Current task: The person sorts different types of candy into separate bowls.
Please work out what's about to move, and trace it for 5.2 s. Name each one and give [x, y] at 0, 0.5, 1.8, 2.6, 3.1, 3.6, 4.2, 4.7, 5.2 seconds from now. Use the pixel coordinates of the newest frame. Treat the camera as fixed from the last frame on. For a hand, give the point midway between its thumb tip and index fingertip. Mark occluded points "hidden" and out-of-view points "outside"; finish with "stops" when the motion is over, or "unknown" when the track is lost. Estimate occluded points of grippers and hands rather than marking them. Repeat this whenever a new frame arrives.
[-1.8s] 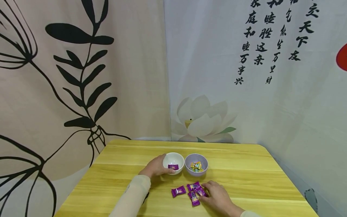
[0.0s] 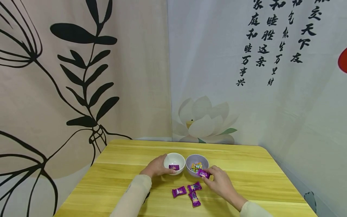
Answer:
purple wrapped candy: [204, 174] [193, 162] [173, 165] stops
purple wrapped candy: [195, 200] [195, 200] [195, 200] [195, 200] [195, 200] [194, 198] [194, 197] [194, 196] [194, 184]
right hand: [199, 174] [188, 163] [180, 160] [184, 174] [189, 192] [190, 198] [192, 199] [192, 197] [191, 184]

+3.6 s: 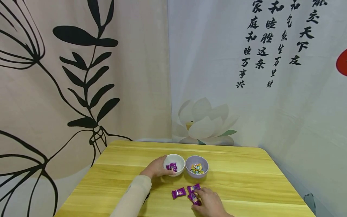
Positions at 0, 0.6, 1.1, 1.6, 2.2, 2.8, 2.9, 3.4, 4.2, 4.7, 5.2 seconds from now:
purple wrapped candy: [194, 199] [194, 198] [194, 197] [194, 185] [193, 171] [187, 163] [185, 163] [176, 169] stops
right hand: [190, 199] [192, 200] [192, 198] [191, 185] [187, 170] [182, 163] [181, 162] [177, 164] [183, 166] [189, 178] [195, 188]

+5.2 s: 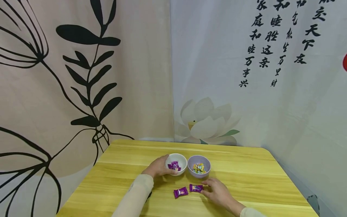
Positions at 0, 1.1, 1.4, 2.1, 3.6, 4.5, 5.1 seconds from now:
purple wrapped candy: [196, 188] [197, 190] [198, 191] [195, 184] [182, 162] [178, 167] [178, 167]
right hand: [197, 188] [195, 191] [196, 190] [194, 185] [179, 162] [181, 163] [180, 171]

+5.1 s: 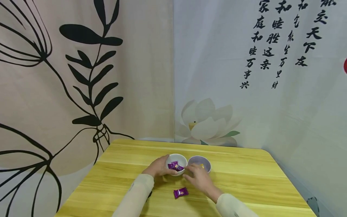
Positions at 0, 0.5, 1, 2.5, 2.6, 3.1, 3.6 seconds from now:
purple wrapped candy: [181, 193] [181, 193] [181, 193] [184, 187] [184, 185] [185, 174] [186, 165]
right hand: [181, 171] [179, 184] [179, 192] [182, 187] [182, 185] [183, 175] [183, 167]

